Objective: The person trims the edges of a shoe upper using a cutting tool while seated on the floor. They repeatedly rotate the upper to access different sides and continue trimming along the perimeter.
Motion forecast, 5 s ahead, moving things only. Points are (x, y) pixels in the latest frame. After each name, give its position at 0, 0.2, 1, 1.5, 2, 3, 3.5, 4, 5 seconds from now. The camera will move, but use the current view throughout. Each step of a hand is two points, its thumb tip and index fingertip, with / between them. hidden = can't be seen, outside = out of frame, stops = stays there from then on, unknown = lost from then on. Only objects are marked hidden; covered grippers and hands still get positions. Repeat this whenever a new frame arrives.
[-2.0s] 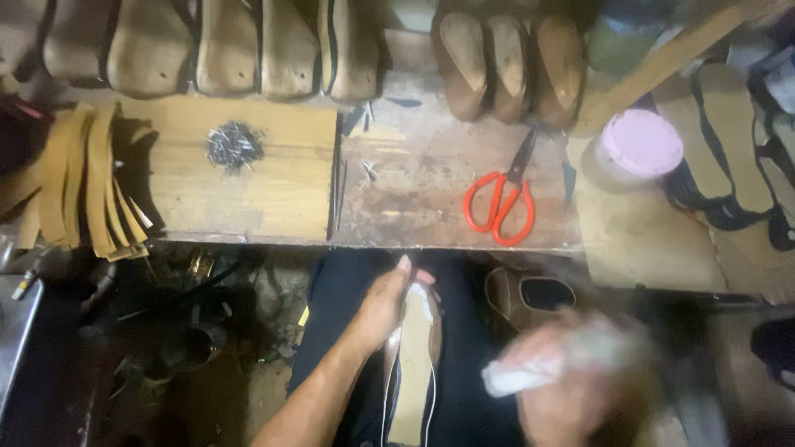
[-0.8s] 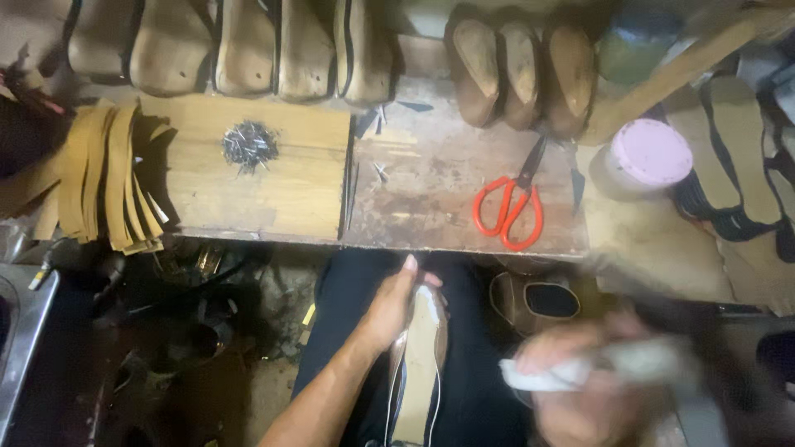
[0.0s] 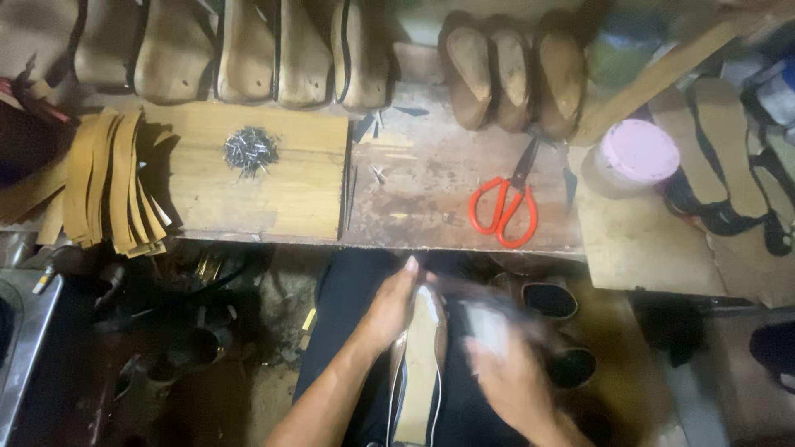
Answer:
brown leather shoe upper on a last: (419, 366) (419, 367) (418, 362) (416, 366) (417, 363) (403, 400) (398, 414) (392, 412) (384, 406)
hammer with white wrapped handle: (488, 329) (515, 322) (559, 346) (490, 336) (569, 389) (492, 402) (567, 425) (484, 400) (510, 407)
left hand: (411, 260)/(436, 281) (412, 260)/(436, 280) (413, 259)/(434, 278) (415, 257)/(435, 275) (414, 263)/(433, 280) (370, 313)/(412, 345) (362, 334)/(408, 367) (350, 335)/(397, 363) (379, 365)/(377, 348)
right hand: (480, 341)/(486, 315) (497, 335)/(499, 313) (500, 342)/(507, 311) (490, 357)/(491, 345) (514, 372)/(524, 332) (502, 416)/(510, 369) (528, 441)/(528, 387) (501, 426)/(500, 370) (485, 420)/(496, 380)

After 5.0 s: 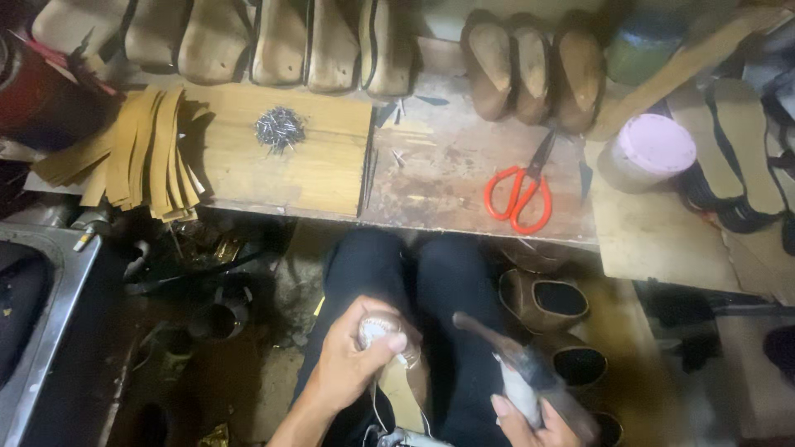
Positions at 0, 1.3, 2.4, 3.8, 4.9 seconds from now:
brown leather shoe upper on a last: (400, 376) (432, 353) (433, 351) (428, 358) (428, 346)
hammer with white wrapped handle: (522, 389) (513, 334) (519, 334) (508, 328) (520, 331)
left hand: (397, 337)/(395, 323) (439, 287)/(445, 297) (438, 286)/(447, 298) (451, 310)/(446, 298) (442, 314)/(442, 307)
right hand: (496, 400)/(508, 362) (496, 355)/(495, 318) (505, 354)/(501, 327) (496, 328)/(494, 316) (505, 358)/(502, 343)

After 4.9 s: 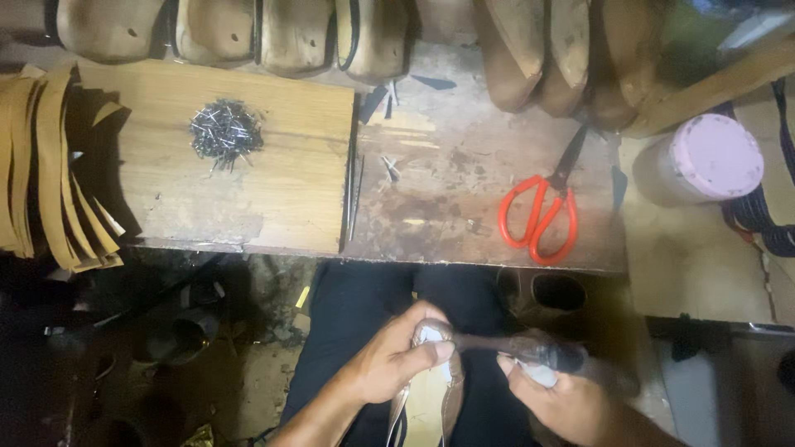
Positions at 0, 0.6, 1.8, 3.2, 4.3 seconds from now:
brown leather shoe upper on a last: (430, 387) (432, 395) outside (409, 430) (424, 408)
hammer with white wrapped handle: (534, 365) (531, 376) outside (701, 324) (701, 324)
left hand: (446, 350)/(445, 336) (451, 348)/(447, 331) (426, 426)/(427, 399) (361, 438)/(383, 368) (341, 330)/(407, 307)
right hand: (510, 379)/(507, 362) (525, 380)/(505, 346) outside/(534, 446) (466, 423)/(453, 369) (449, 439)/(448, 393)

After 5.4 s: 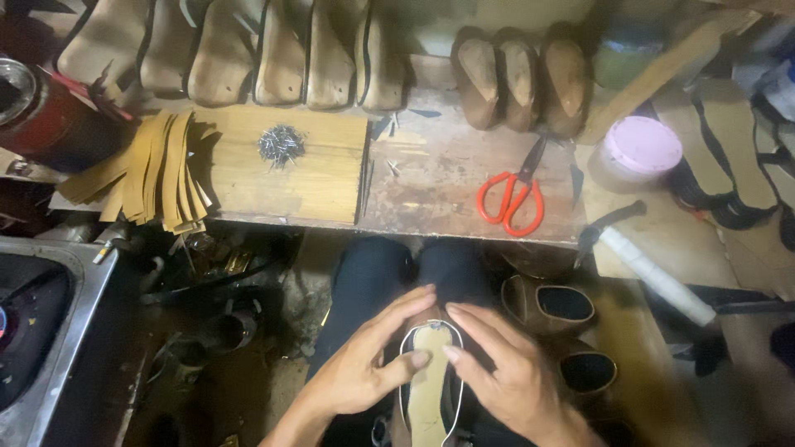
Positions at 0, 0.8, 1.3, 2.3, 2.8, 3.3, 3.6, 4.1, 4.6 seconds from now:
brown leather shoe upper on a last: (430, 385) (435, 390) (407, 376) (408, 365) (420, 372) (443, 373) (416, 371) (414, 364) (400, 356)
pincers with white wrapped handles: hidden hidden hidden (532, 404) (628, 376) (508, 381) (466, 359) (400, 233) (404, 233)
left hand: (423, 362)/(430, 298) (443, 326)/(446, 301) (403, 331)/(402, 289) (394, 320)/(378, 272) (421, 342)/(404, 283) (448, 370)/(441, 303) (419, 334)/(407, 282) (416, 322)/(401, 276) (400, 323)/(379, 271)
right hand: (451, 348)/(453, 311) (462, 317)/(466, 309) (452, 432)/(459, 409) (599, 436)/(556, 391) (588, 374)/(550, 330) (496, 387)/(492, 395) (460, 375)/(456, 369) (412, 245)/(404, 235) (408, 241)/(410, 247)

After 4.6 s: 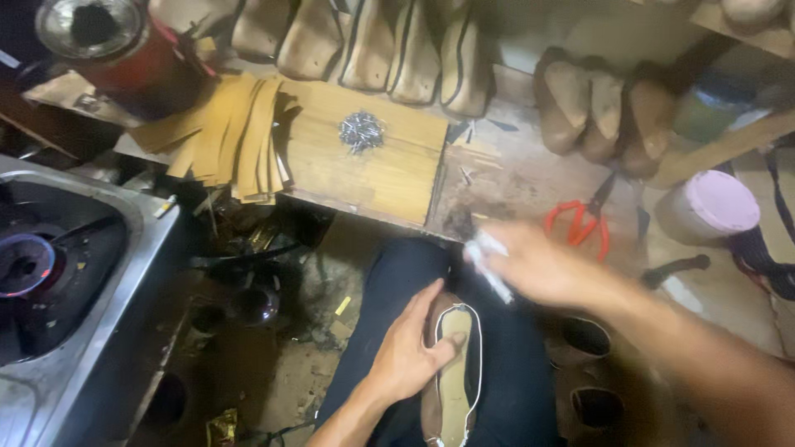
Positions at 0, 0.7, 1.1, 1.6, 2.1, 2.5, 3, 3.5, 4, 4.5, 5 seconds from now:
brown leather shoe upper on a last: (452, 372) (515, 398) (482, 386) (482, 390) (505, 389) (475, 386) (482, 401) (503, 406) (493, 408) (496, 401) outside
pincers with white wrapped handles: (482, 252) (594, 414) (535, 389) (526, 397) (556, 390) (508, 379) (530, 428) outside (525, 444) outside outside
left hand: (457, 340)/(438, 282) (509, 410)/(506, 329) (490, 375)/(484, 308) (489, 373)/(484, 307) (509, 391)/(510, 318) (490, 370)/(493, 310) (477, 363)/(480, 322) (490, 407)/(503, 360) (480, 401)/(492, 355) (490, 416)/(504, 367) outside/(500, 374)
right hand: (480, 260)/(478, 265) (589, 426)/(577, 435) (526, 392)/(515, 395) (518, 402)/(503, 400) (553, 408)/(538, 397) (499, 388)/(496, 352) (531, 436)/(511, 409) outside/(520, 446) outside/(489, 434) outside outside

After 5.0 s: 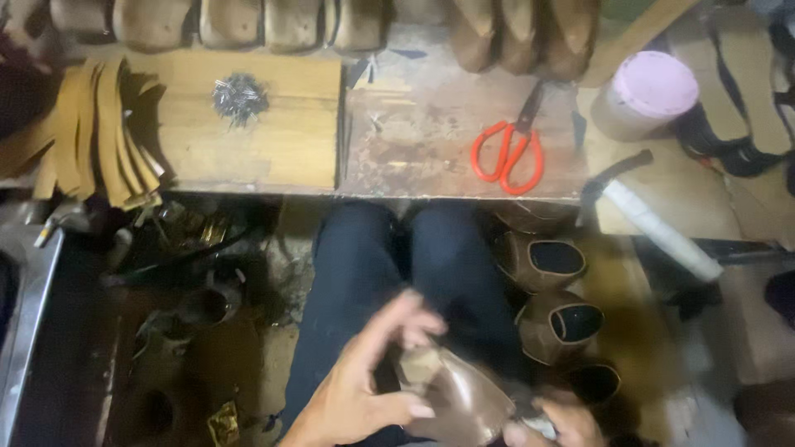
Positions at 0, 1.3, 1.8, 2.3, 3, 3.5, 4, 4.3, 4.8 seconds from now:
brown leather shoe upper on a last: (455, 397) (452, 377) (431, 358) (437, 444) (450, 364) (447, 331) (458, 337) (378, 302) outside
pincers with white wrapped handles: (534, 420) (530, 417) (503, 394) (507, 404) (514, 417) (493, 387) (550, 381) (497, 323) (435, 293)
left hand: (438, 417)/(427, 315) (451, 386)/(455, 328) (433, 367)/(440, 311) outside/(466, 408) (449, 415)/(443, 337) (441, 361)/(448, 301) (392, 379)/(433, 317) (310, 407)/(364, 291) outside
right hand: (513, 415)/(503, 407) (530, 438)/(511, 426) (485, 402)/(488, 389) (497, 440)/(494, 427) (497, 419)/(493, 407) (481, 403)/(476, 373) (517, 397)/(505, 371) (482, 333)/(463, 314) (409, 289)/(417, 278)

